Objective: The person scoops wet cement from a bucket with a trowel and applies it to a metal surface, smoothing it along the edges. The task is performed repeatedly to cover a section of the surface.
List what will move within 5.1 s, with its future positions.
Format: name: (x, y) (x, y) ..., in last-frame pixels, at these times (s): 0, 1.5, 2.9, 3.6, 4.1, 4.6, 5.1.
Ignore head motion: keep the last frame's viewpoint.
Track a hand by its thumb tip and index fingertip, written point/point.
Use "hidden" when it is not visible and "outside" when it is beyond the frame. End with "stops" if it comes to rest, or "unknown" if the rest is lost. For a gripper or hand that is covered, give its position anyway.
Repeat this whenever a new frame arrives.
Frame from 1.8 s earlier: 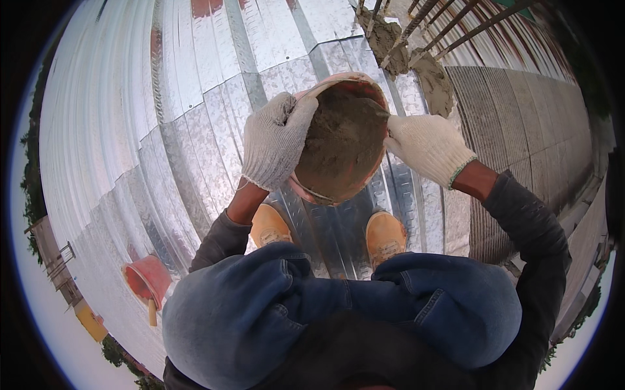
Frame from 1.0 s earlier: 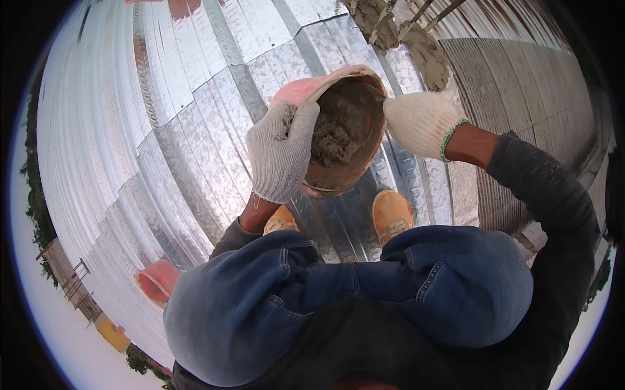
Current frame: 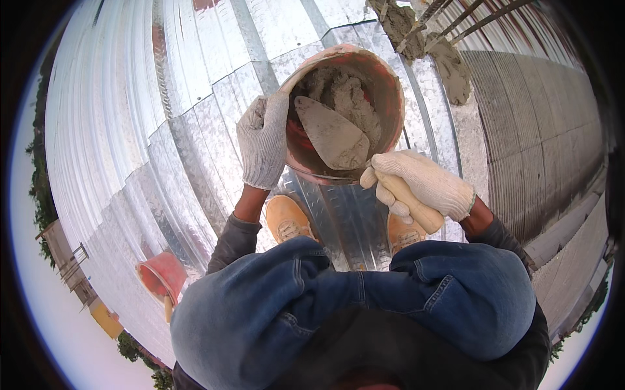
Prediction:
red plastic bucket of cement: (340, 115) (354, 118) (352, 126) (353, 128) (352, 120) (336, 117) (337, 117)
metal trowel with wooden handle: (344, 146) (383, 106) (368, 122) (377, 130) (351, 158) (461, 131) (453, 31)
left hand: (278, 94)/(283, 109) (336, 60)/(318, 81) (314, 74)/(297, 100) (322, 75)/(310, 96) (308, 67)/(296, 94) (276, 69)/(280, 87) (273, 70)/(276, 88)
right hand: (378, 155)/(376, 181) (393, 157)/(403, 148) (397, 153)/(407, 141) (400, 151)/(415, 150) (382, 176)/(392, 184) (470, 169)/(473, 187) (454, 67)/(457, 62)

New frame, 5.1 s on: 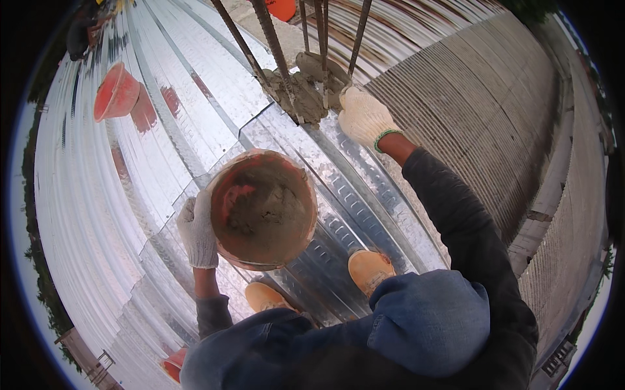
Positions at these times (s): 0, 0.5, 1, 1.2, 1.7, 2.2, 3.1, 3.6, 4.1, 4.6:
metal trowel with wooden handle: (332, 76) (327, 79) (328, 82) (333, 96) (339, 124) (327, 123) (328, 148) (338, 155) (324, 149) (335, 124)
right hand: (347, 110)/(350, 102) (354, 109)/(354, 101) (346, 113)/(349, 105) (353, 129)/(358, 119) (341, 165)/(346, 159) (342, 156)/(348, 153) (331, 188)/(339, 183) (345, 199)/(351, 189) (333, 192)/(334, 173) (333, 167)/(341, 163)

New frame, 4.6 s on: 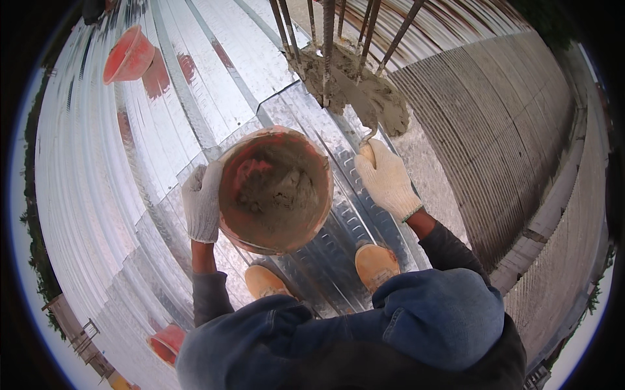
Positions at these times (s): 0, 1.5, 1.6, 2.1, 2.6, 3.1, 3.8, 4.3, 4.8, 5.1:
red plastic bucket of cement: (274, 191) (292, 197) (289, 200) (290, 194) (274, 191) stops
metal trowel with wooden handle: (366, 113) (323, 181) (317, 186) (300, 228) (396, 161) (356, 62) (368, 62) (368, 58) (338, 52) (355, 67)
left hand: (213, 163)/(220, 174) (248, 165)/(241, 185) (251, 169)/(245, 188) (239, 159)/(236, 182) (214, 161)/(218, 181) (212, 163)/(218, 181) (213, 164)/(220, 180) (210, 172)/(217, 189) stops
right hand: (359, 157)/(366, 153) (369, 205)/(377, 195) (350, 203)/(360, 193) (329, 238)/(346, 248) (421, 194)/(426, 212) (368, 82)/(372, 74) (390, 101)/(390, 88) (407, 87)/(399, 72) (379, 77)/(374, 68) (372, 86)/(373, 75)

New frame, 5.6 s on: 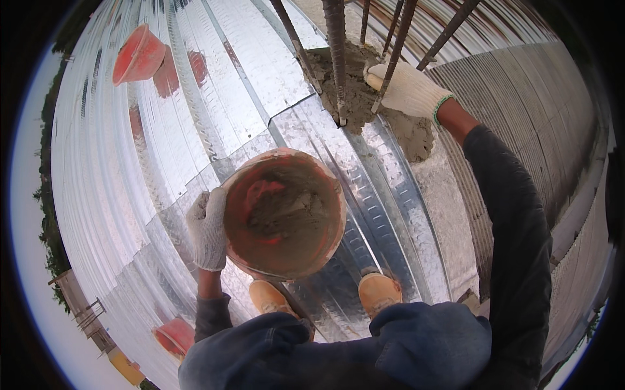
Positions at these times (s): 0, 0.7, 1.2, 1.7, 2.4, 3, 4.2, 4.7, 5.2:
metal trowel with wooden handle: (355, 70) (350, 67) (353, 75) (369, 77) (349, 80) (382, 80) (389, 89) (364, 60) (371, 81)
right hand: (382, 92)/(381, 83) (390, 95)/(380, 83) (376, 82)/(387, 101) (393, 93)/(406, 107) (391, 103)/(391, 100) (410, 109)/(424, 105) (406, 123)/(407, 137) (386, 81)/(386, 85) (403, 95)/(400, 102)

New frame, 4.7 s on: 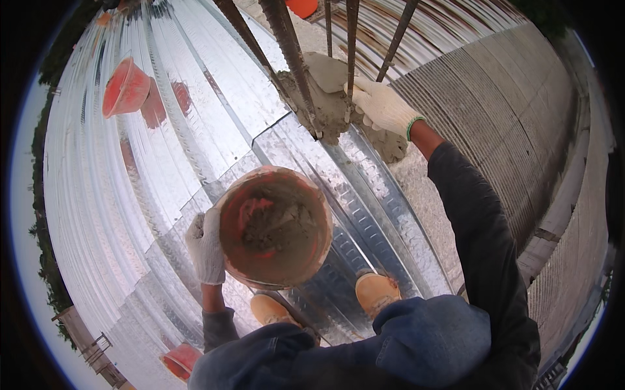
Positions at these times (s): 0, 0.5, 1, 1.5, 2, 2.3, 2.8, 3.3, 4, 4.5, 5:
red plastic bucket of cement: (274, 227) (273, 227) (274, 227) (272, 228) (274, 228) (270, 229) (226, 250) (261, 250) (264, 244) (261, 244) (268, 245)
metal trowel with wooden handle: (331, 75) (339, 93) (306, 85) (334, 90) (385, 124) (350, 178) (307, 153) (345, 189) (292, 264) (364, 170) (341, 169)
left hand: (210, 209)/(219, 221) (209, 205)/(218, 217) (211, 207)/(218, 221) (208, 209)/(218, 222) (211, 209)/(218, 224) (204, 216)/(213, 222) (167, 257)/(176, 251) (217, 229)/(224, 243) (224, 212)/(226, 227) (214, 211)/(215, 228) (223, 215)/(224, 230)
right hand: (353, 91)/(355, 95) (369, 101)/(369, 109) (332, 86)/(349, 98) (363, 102)/(372, 110) (405, 165)/(414, 156) (385, 219)/(390, 205) (323, 190)/(326, 183) (380, 241)/(382, 220) (330, 279)/(338, 265) (386, 229)/(388, 209) (368, 199)/(376, 202)

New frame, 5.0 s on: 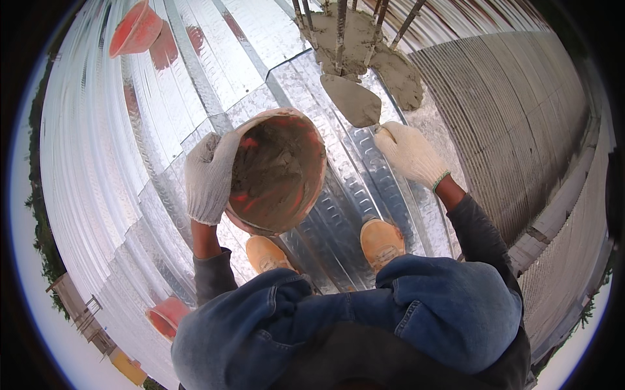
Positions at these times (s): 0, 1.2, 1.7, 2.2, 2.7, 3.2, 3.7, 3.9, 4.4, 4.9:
metal trowel with wooden handle: (357, 104) (389, 100) (392, 88) (400, 71) (374, 49) (382, 43) (371, 37) (371, 41) (393, 42) (377, 14)
right hand: (383, 136)/(389, 143) (407, 139)/(415, 138) (407, 121)/(416, 121) (412, 102)/(415, 98) (379, 66)/(385, 69) (382, 67)/(387, 65) (375, 51)/(380, 54) (384, 56)/(384, 68) (394, 78)/(394, 55) (372, 52)/(377, 42)

